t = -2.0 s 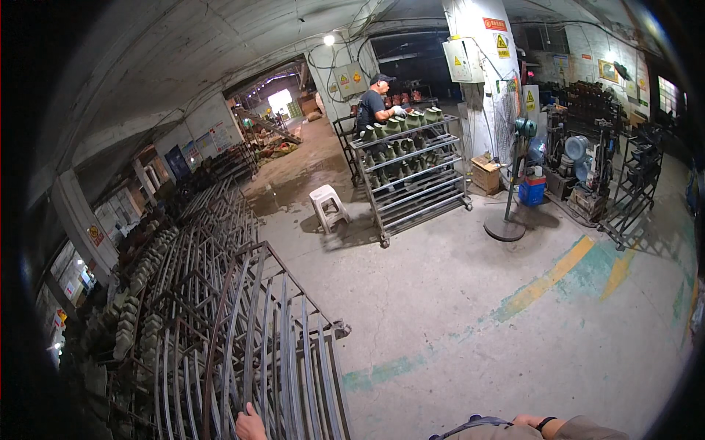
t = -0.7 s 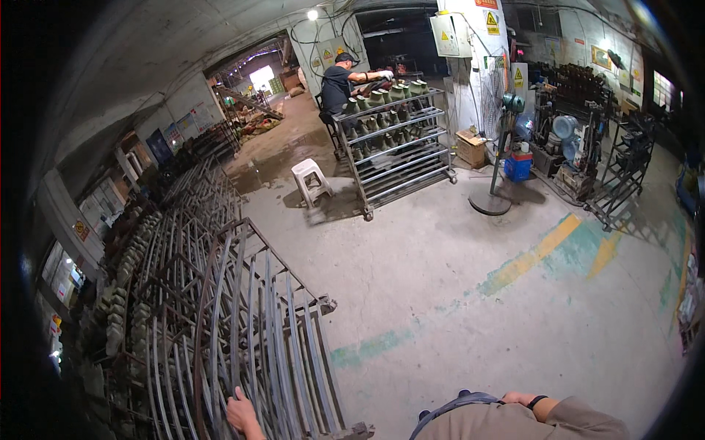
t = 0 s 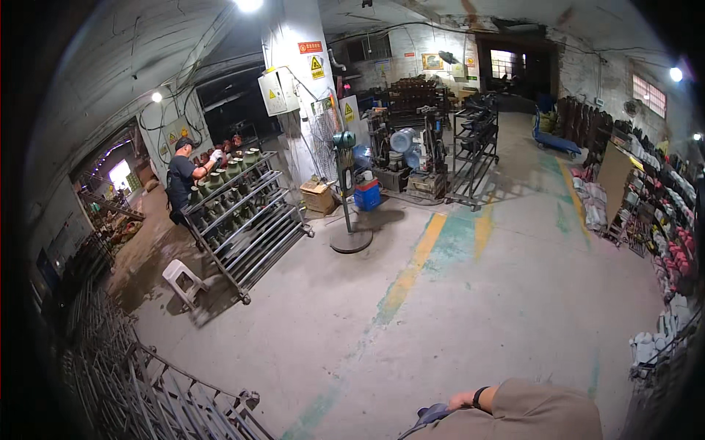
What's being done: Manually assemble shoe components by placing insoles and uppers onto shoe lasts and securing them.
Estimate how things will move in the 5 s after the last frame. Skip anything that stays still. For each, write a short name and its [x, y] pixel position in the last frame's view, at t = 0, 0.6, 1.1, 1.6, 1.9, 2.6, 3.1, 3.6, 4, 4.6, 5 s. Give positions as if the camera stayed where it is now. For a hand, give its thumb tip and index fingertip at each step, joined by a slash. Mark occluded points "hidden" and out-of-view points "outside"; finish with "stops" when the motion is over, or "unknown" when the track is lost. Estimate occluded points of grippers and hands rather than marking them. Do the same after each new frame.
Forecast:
right hand: [444, 412]/[449, 414] [449, 412]/[455, 413] [453, 409]/[461, 409] [455, 408]/[464, 408] stops

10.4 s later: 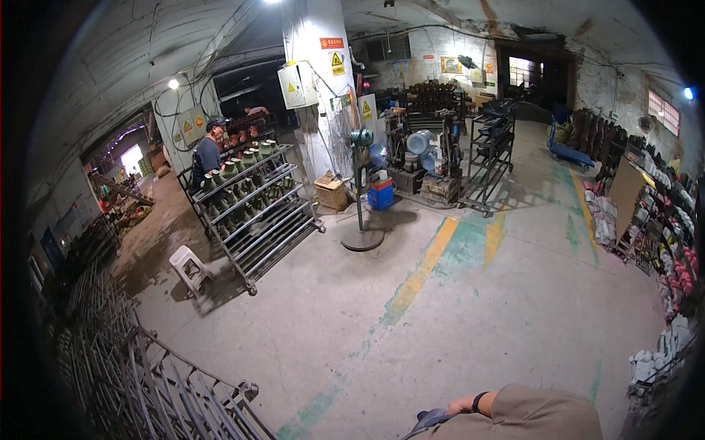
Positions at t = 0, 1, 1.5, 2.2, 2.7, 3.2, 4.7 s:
left hand: outside outside outside outside outside outside [312, 303]/[314, 306]
right hand: [443, 417]/[448, 419] [448, 416]/[454, 418] [443, 417]/[450, 417] [439, 421]/[443, 423] [440, 421]/[448, 422] [438, 403]/[448, 402] [407, 285]/[411, 290]

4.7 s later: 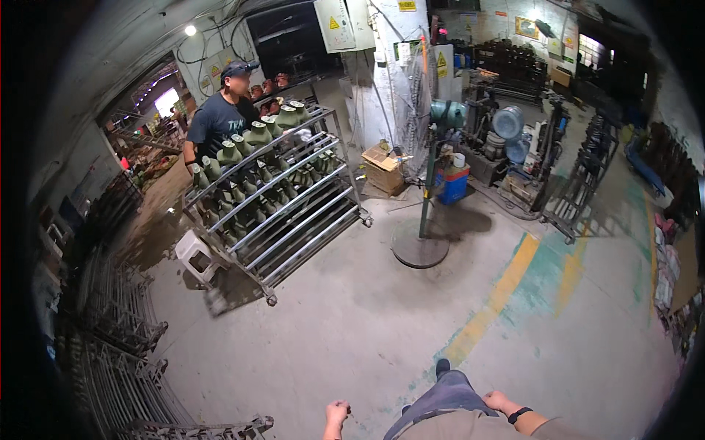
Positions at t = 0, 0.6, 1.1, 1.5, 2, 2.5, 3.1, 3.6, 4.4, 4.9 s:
wheeled metal rack of green shoe lasts: [275, 196] [275, 196] [275, 196] [276, 255] [295, 279] [275, 281] [289, 297] [302, 288] [498, 371] [578, 398]
left hand: [346, 404]/[347, 405] [282, 323]/[281, 322] [190, 274]/[189, 295] [241, 381]/[243, 384] [333, 325]/[335, 334] [395, 254]/[407, 265] [410, 242]/[421, 249] [477, 220]/[491, 227] unknown
right hand: [480, 398]/[482, 399] [439, 289]/[441, 294] [376, 208]/[377, 213] [307, 150]/[305, 162] [265, 166]/[263, 173] [223, 182]/[220, 188] [243, 203]/[237, 205] [249, 196]/[239, 195] [370, 203]/[352, 201] [476, 194]/[466, 190]

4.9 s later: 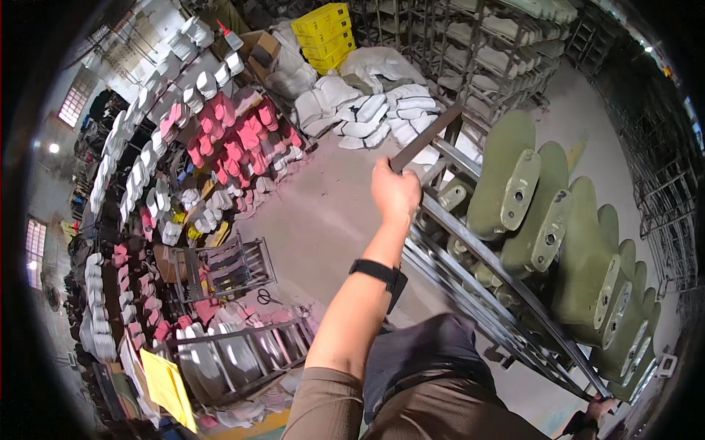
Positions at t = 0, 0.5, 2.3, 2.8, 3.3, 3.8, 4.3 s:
wheeled metal rack of green shoe lasts: [529, 264] [428, 208] [377, 223] [314, 217] [283, 168] stops
green shoe last: hidden hidden [352, 339] [352, 339] [352, 339] [358, 328] [278, 287]
left hand: [397, 173]/[386, 163] [296, 104]/[293, 98] unknown
right hand: [600, 390]/[607, 387] [546, 393]/[549, 388] outside [187, 336]/[212, 342] [223, 277]/[230, 279] [244, 299]/[246, 299] [261, 312]/[264, 311]

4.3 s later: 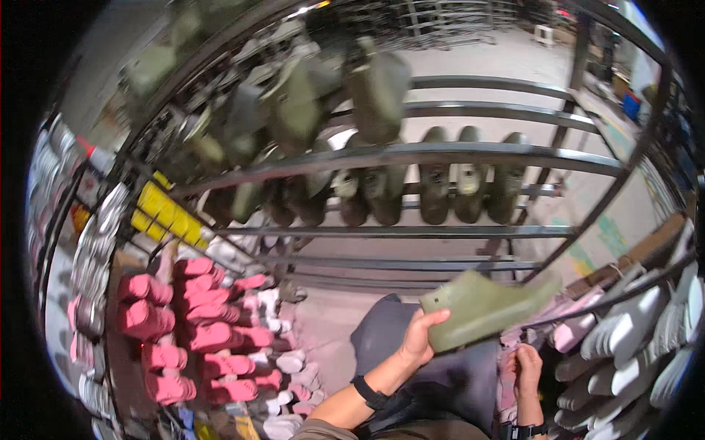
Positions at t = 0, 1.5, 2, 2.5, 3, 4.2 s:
green shoe last: [485, 309] [453, 335] [456, 335] [455, 339] [460, 348] [435, 333]
pink printed insole: hidden [151, 320] [152, 320] [285, 297] [284, 239] [442, 340]
pink insole: hidden hidden hidden [278, 294] [282, 240] [323, 249]
left hand: [446, 311]/[457, 299] [137, 299]/[136, 314] [128, 298]/[129, 315] [291, 341]/[280, 327] [291, 260]/[275, 258] [395, 353]/[409, 323]
right hand: [522, 349]/[518, 348] [498, 312]/[488, 318] [499, 312]/[489, 318] [497, 313]/[487, 318] [502, 321]/[494, 330] [536, 370]/[535, 374]

